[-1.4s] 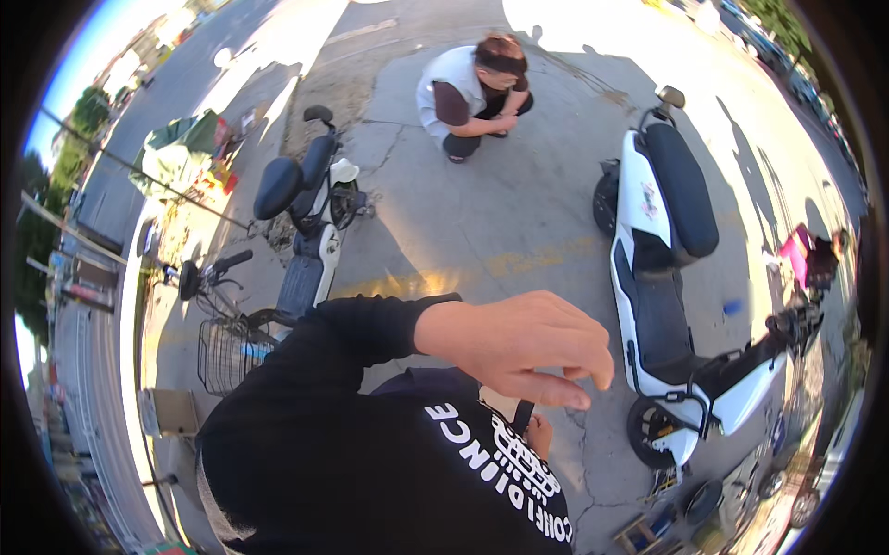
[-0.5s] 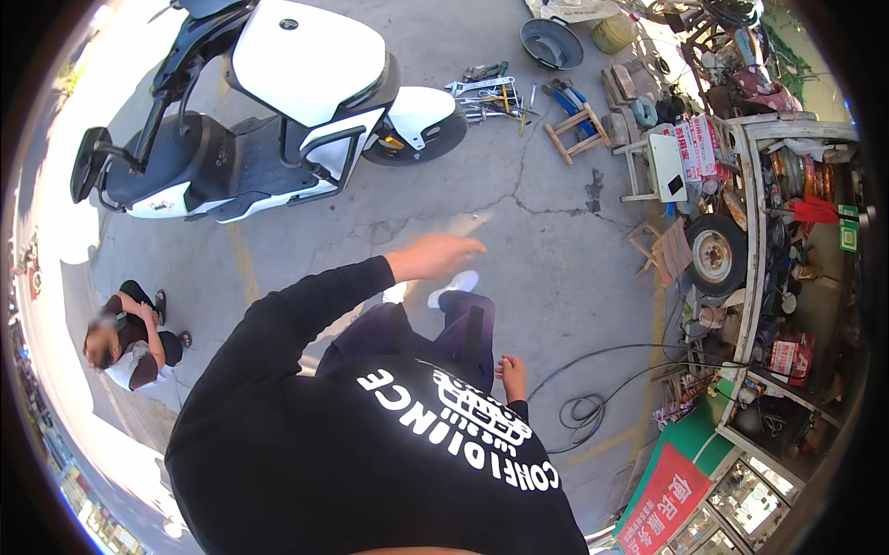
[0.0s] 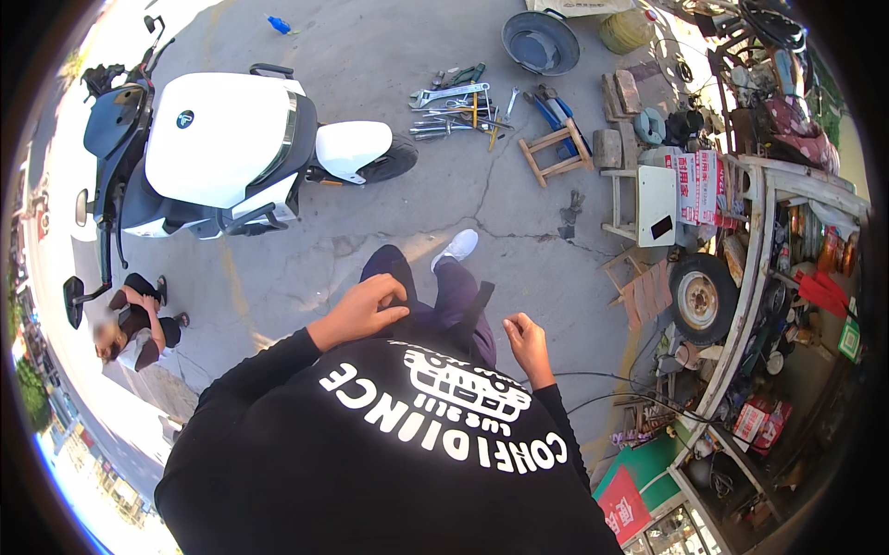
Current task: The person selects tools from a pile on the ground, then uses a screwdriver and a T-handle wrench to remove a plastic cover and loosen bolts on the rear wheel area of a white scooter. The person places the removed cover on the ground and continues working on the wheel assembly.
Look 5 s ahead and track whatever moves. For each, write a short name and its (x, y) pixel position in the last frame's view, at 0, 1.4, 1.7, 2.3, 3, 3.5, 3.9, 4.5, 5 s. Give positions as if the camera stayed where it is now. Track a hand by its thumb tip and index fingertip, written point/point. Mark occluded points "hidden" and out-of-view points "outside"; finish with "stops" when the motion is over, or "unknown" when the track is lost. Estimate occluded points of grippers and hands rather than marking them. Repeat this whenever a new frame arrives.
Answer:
chrome folding socket wrench: (433, 128) (433, 128) (433, 128) (448, 128) (445, 140) (476, 159) (473, 151) (466, 152) (461, 162)
silver T-handle wrench: hidden hidden hidden hidden hidden hidden (464, 107) (470, 110) (471, 149)
pair of yellow T-handle wrenches: (472, 117) (472, 117) (472, 117) (472, 117) (472, 117) (472, 117) (472, 117) (469, 122) (468, 144)
left hand: (406, 313)/(401, 304) (488, 183)/(497, 187) (499, 187)/(507, 189) (508, 173)/(515, 172) (492, 173)/(498, 175) (492, 170)/(497, 171) (488, 169)/(495, 170) (485, 166)/(491, 164) (479, 171)/(483, 172)
right hand: (507, 322)/(510, 324) (521, 147)/(522, 148) (483, 145)/(476, 136) (478, 135)/(480, 132) (472, 155)/(477, 152) (503, 158)/(511, 163) (474, 114)/(474, 113) (481, 127)/(483, 125) (467, 148)/(466, 147)

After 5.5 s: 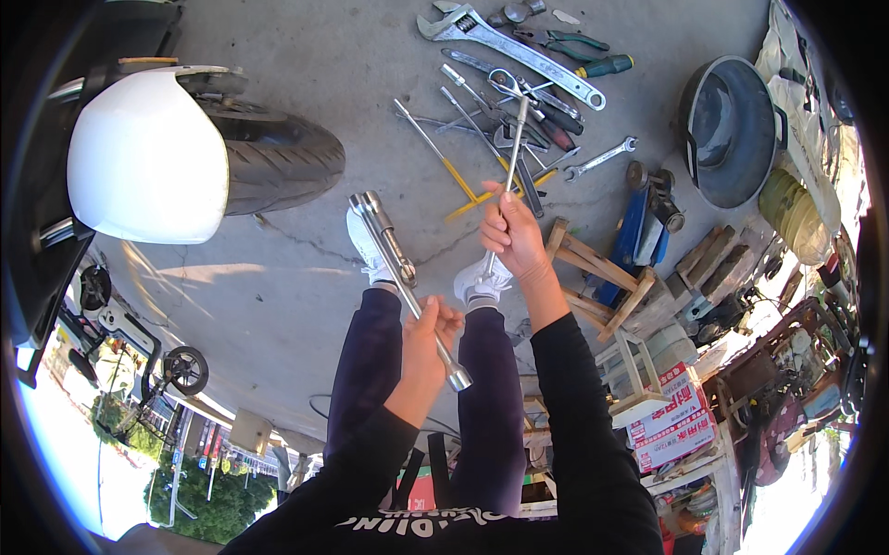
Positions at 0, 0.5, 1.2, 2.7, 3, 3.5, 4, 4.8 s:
chrome folding socket wrench: (407, 289) (429, 300) (427, 289) (443, 277) (441, 276) (444, 275) (429, 272) (424, 267)
silver T-handle wrench: (508, 187) (428, 280) (430, 273) (449, 266) (445, 256) (449, 252) (431, 250) (428, 250)
silver open-end wrench: (600, 158) (600, 158) (600, 158) (462, 310) (461, 312) (452, 316) (443, 313) (435, 310)
small dark adjustable wrench: (522, 172) (522, 172) (471, 195) (472, 187) stops
black-handled screwdriver: (556, 114) (556, 114) (556, 114) (556, 114) (556, 114) (547, 121) (572, 78) (556, 101)
left hand: (430, 299)/(438, 296) (434, 301)/(453, 294) (432, 294)/(449, 296) (460, 299)/(463, 323) (458, 297)/(463, 316) (456, 296)/(466, 304) (446, 288)/(457, 303) (442, 283)/(448, 305)
right hand: (506, 196)/(484, 192) (458, 283)/(455, 274) (483, 198)/(486, 187) (518, 214)/(515, 212) (548, 115)/(548, 108) (538, 149)/(543, 137) (567, 91)/(583, 86) (566, 108)/(571, 97)

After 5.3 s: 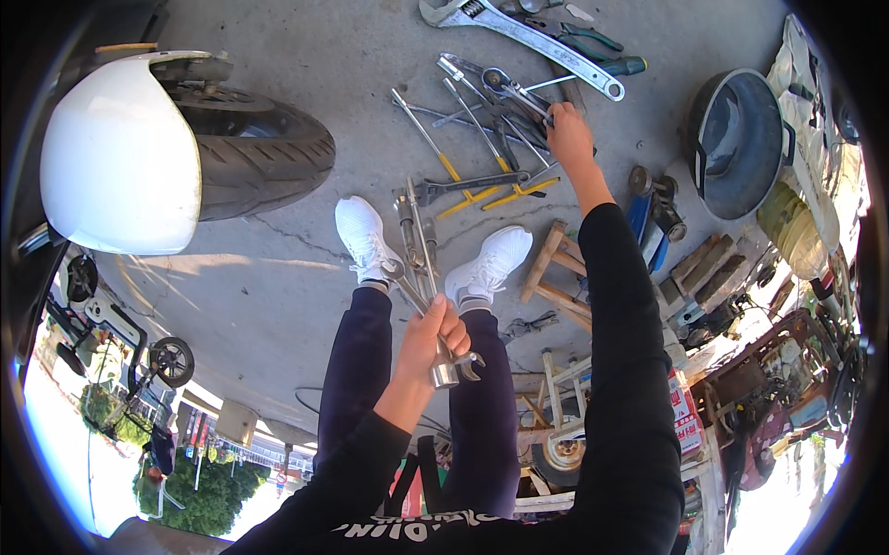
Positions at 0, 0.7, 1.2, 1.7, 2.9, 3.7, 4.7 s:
silver open-end wrench: (431, 316) (430, 317) (425, 316) (424, 311) (412, 310) (437, 313) (411, 305)
black-handled screwdriver: (547, 111) (531, 105) (583, 200) (536, 174) (520, 176) (618, 315) (478, 351)
flat steel tire lever: (511, 92) (506, 91) (554, 175) (528, 140) (519, 140) (583, 266) (431, 335)
left hand: (439, 295)/(443, 317) (438, 298)/(450, 312) (434, 294)/(442, 312) (437, 293)/(448, 308) (424, 289)/(439, 302) (452, 298)/(464, 313) (438, 301)/(440, 319)
right hand: (547, 122)/(551, 112) (536, 110)/(542, 103) (569, 197)/(569, 195) (524, 168)/(532, 158) (519, 167)/(530, 162) (603, 317)/(601, 312) (473, 236)/(472, 235)

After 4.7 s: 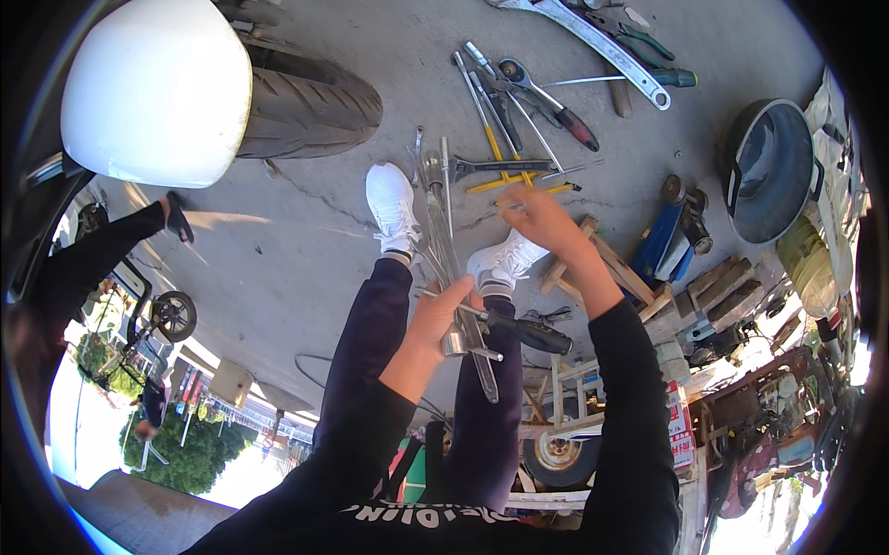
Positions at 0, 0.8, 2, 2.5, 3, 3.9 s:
chrome folding socket wrench: (443, 264) (419, 253) (442, 239) (424, 326) (315, 515) (187, 491)
silver T-handle wrench: (450, 236) (423, 223) (447, 217) (446, 268) (292, 499) hidden
black-handled screwdriver: (511, 329) (490, 316) (486, 305) (427, 395) (336, 523) (164, 483)
flat steel tire lever: (464, 308) (451, 303) (460, 307) (423, 400) (343, 535) hidden
pair of yellow T-handle wrenches: (503, 143) (500, 146) (486, 157) (570, 309) (595, 427) hidden
left hand: (467, 277)/(467, 295) (450, 270)/(448, 284) (451, 261)/(457, 274) (419, 341)/(430, 353) (298, 501)/(320, 526) (168, 475)/(179, 491)
right hand: (507, 217)/(506, 216) (485, 182)/(499, 174) (490, 167)/(497, 163) (551, 340)/(563, 336) (577, 428)/(593, 421) (349, 456)/(397, 474)

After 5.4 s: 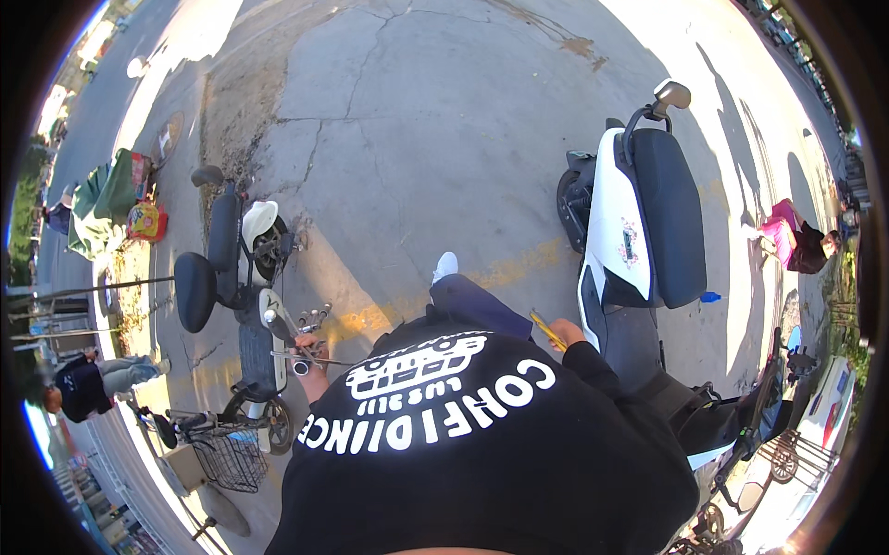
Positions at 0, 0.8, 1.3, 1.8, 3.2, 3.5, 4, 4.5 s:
chrome folding socket wrench: (307, 344) (452, 48) (530, 93) (522, 162) (523, 182) (534, 183) stops
black-handled screwdriver: (282, 327) (444, 84) (492, 119) (490, 183) (493, 195) (493, 195) (505, 210) (544, 220)
flat steel tire lever: hidden (433, 74) (503, 98) (500, 168) (507, 184) stops
pair of yellow T-handle wrenches: (547, 330) (491, 215) (503, 169) (491, 201) (511, 229) (513, 221) stops
left hand: (291, 344)/(294, 342) (440, 67)/(438, 73) (512, 107)/(505, 106) (506, 171)/(499, 169) (509, 191)/(509, 183) (521, 197)/(519, 190) (522, 215)/(516, 207) (551, 231)/(545, 232)
right hand: (552, 327)/(549, 336) (471, 262)/(462, 262) (466, 197)/(459, 196) (460, 210)/(457, 215) (497, 253)/(498, 258) (487, 208)/(489, 214) (495, 215)/(495, 223) (535, 223)/(540, 229)

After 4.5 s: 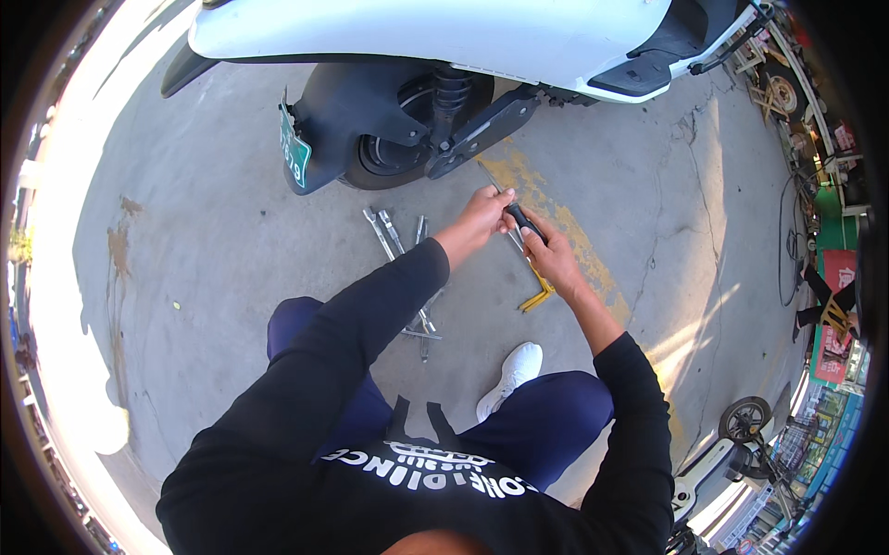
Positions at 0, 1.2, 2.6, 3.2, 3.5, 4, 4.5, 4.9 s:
black-handled screwdriver: (514, 211) (510, 193) (511, 197) (513, 194) (514, 200) stops
left hand: (509, 187)/(512, 198) (486, 124)/(465, 99) (501, 180)/(502, 185) (506, 180)/(510, 181) (502, 181)/(505, 180) (509, 184)/(513, 185) (515, 178)/(520, 183) (517, 179)/(518, 184)
right hand: (523, 231)/(521, 214) (519, 195)/(510, 194) (520, 209)/(505, 198) (517, 218)/(520, 191) (520, 212)/(524, 185) (522, 225)/(530, 201) (533, 221)/(537, 205) (533, 226)/(539, 211)

